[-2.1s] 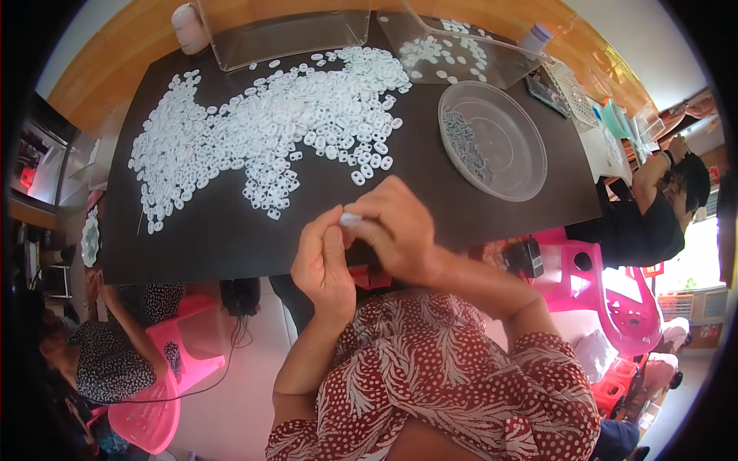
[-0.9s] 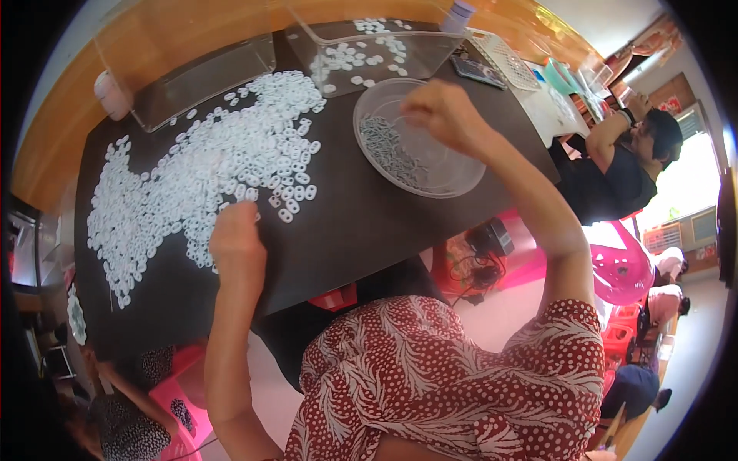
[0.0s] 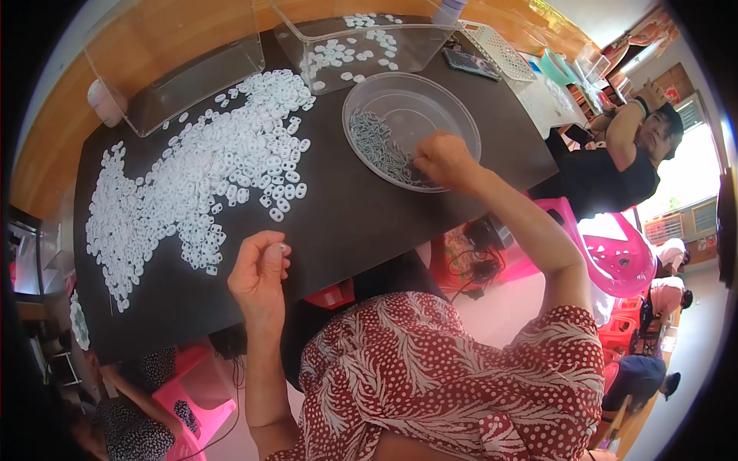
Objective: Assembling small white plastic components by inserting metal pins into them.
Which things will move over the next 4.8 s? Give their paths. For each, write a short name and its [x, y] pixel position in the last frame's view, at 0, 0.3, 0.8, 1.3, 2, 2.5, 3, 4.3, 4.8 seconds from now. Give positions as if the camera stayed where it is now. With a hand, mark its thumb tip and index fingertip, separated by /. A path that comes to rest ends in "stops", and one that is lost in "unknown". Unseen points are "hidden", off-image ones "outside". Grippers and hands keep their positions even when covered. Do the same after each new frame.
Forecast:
white plastic two-hole insert: [284, 247] [281, 243] [286, 251] [286, 259] [284, 261] [287, 261] [281, 258] [257, 252] [265, 255]
small metal pin: hidden hidden [299, 248] [295, 254] [292, 259] hidden hidden [262, 245] [268, 247]
white oval plastic shell: [276, 214] [276, 214] [276, 214] [276, 214] [276, 214] [276, 214] [276, 214] [279, 247] [282, 244]
left hand: [275, 244]/[278, 236] [282, 246]/[279, 232] [288, 255]/[285, 240] [288, 263]/[283, 248] [285, 265]/[281, 254] [289, 267]/[283, 253] [282, 261]/[275, 249] [259, 254]/[255, 240] [265, 257]/[260, 245]
right hand: [419, 162]/[423, 161] [426, 151]/[428, 148] [311, 246]/[305, 238] [300, 255]/[296, 244] [299, 260]/[294, 249] [300, 256]/[296, 246] [291, 253]/[292, 250] [286, 244]/[277, 240] [284, 246]/[275, 242]

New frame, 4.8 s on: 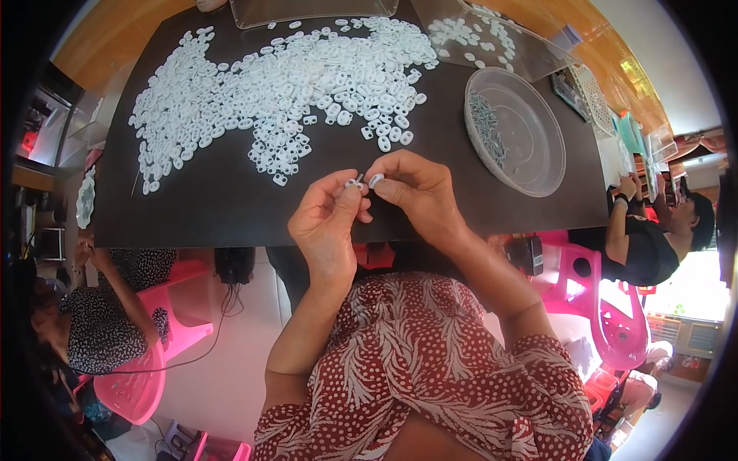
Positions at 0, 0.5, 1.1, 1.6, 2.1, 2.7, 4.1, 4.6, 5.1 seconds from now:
white plastic two-hole insert: [353, 184] [356, 189] [360, 194] [359, 193] [358, 193] [362, 197] [364, 209] [363, 210] [357, 211]
white oval plastic shell: [376, 180] [372, 175] [366, 179] [360, 185] [360, 182] [364, 188] [362, 199] [360, 199] [355, 201]
right hand: [377, 183]/[370, 175] [381, 174]/[371, 161] [376, 179]/[372, 173] [375, 185]/[368, 176] [369, 200]/[364, 175] [371, 205]/[368, 177] [375, 199]/[370, 194] [373, 203]/[371, 197] [363, 221]/[363, 192]

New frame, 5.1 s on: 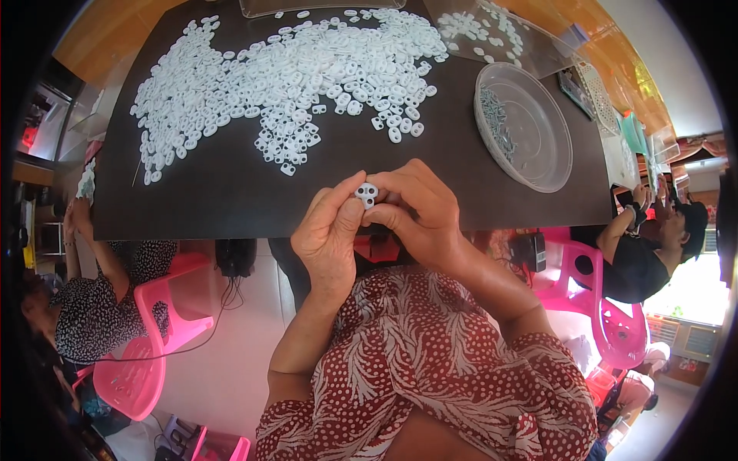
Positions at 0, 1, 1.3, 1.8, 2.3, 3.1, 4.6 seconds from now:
white plastic two-hole insert: [368, 202] [364, 203] [361, 201] [360, 204] [369, 194] [373, 183] [364, 194]
white oval plastic shell: [367, 191] [363, 194] [360, 191] [359, 194] [368, 183] [372, 177] [364, 191]
left hand: [359, 200]/[359, 175] [349, 197]/[356, 184] [344, 199]/[351, 179] [345, 201]/[350, 180] [353, 190]/[359, 172] [357, 178]/[366, 166] [349, 197]/[355, 175]
right hand: [373, 213]/[374, 183] [369, 206]/[372, 187] [365, 206]/[365, 181] [361, 210]/[366, 184] [367, 201]/[374, 175] [375, 187]/[379, 170] [369, 196]/[369, 181]

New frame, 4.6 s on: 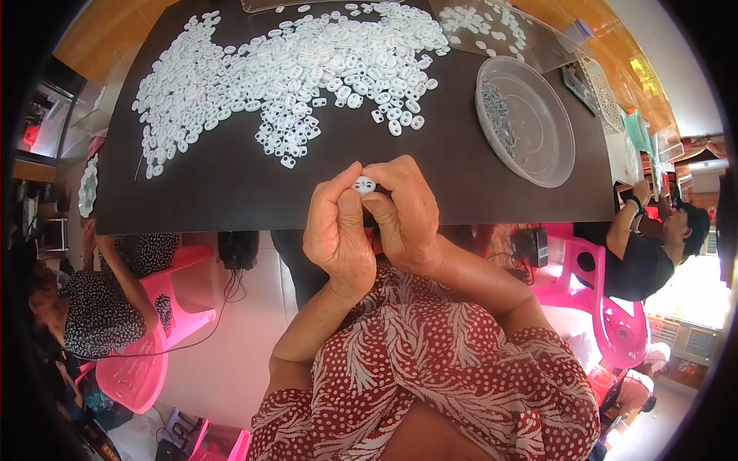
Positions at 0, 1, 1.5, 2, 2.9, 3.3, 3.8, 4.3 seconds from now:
left hand: [348, 190]/[354, 168] [468, 281]/[474, 274] [477, 331]/[477, 326] [479, 339]/[479, 333] [448, 250]/[450, 242] [375, 117]/[364, 113] [374, 120]/[367, 113] [396, 152]/[393, 149]
right hand: [369, 190]/[369, 174] outside [552, 82]/[553, 75] [528, 161]/[524, 154] [532, 166]/[535, 168] [542, 156]/[545, 152] [476, 147]/[479, 142] [407, 160]/[406, 151]

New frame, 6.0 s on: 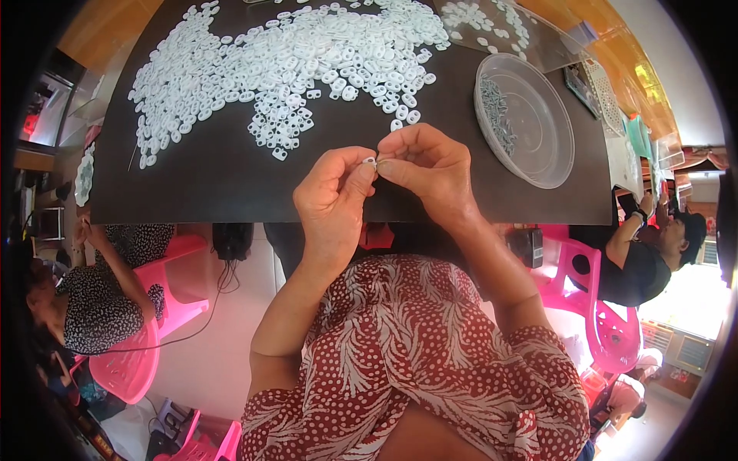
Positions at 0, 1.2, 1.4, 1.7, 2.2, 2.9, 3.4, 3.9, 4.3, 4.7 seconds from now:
white plastic two-hole insert: [369, 161] [363, 165] [363, 165] [363, 167] [364, 169] [360, 167] [357, 162] [349, 164] stops
small metal pin: [377, 163] [371, 167] [371, 167] [370, 167] [369, 167] [367, 167] [368, 162] [359, 162] stops
left hand: [373, 165]/[373, 154] [364, 169]/[362, 162] [363, 170]/[362, 162] [365, 171]/[363, 165] [364, 171]/[365, 164] [358, 169]/[361, 161] [356, 165]/[358, 154] [349, 168]/[350, 156] stops
right hand: [383, 163]/[385, 147] [379, 168]/[381, 152] [378, 167]/[379, 153] [375, 169]/[376, 155] [378, 168]/[378, 164] [376, 167]/[375, 166] [409, 150]/[407, 142] unknown

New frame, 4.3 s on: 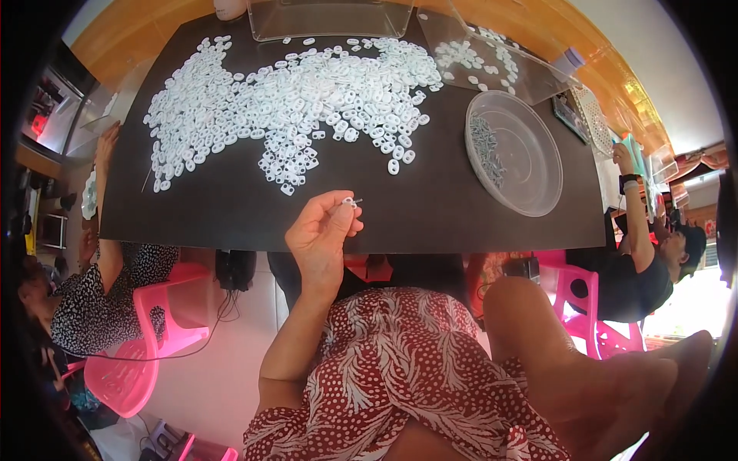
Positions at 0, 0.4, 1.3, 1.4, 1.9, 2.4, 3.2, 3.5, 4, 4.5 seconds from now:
white oval plastic shell: [393, 167] [393, 167] [378, 162] [380, 161] [374, 173] [368, 186] [365, 195] [372, 189] [367, 196] [362, 200]

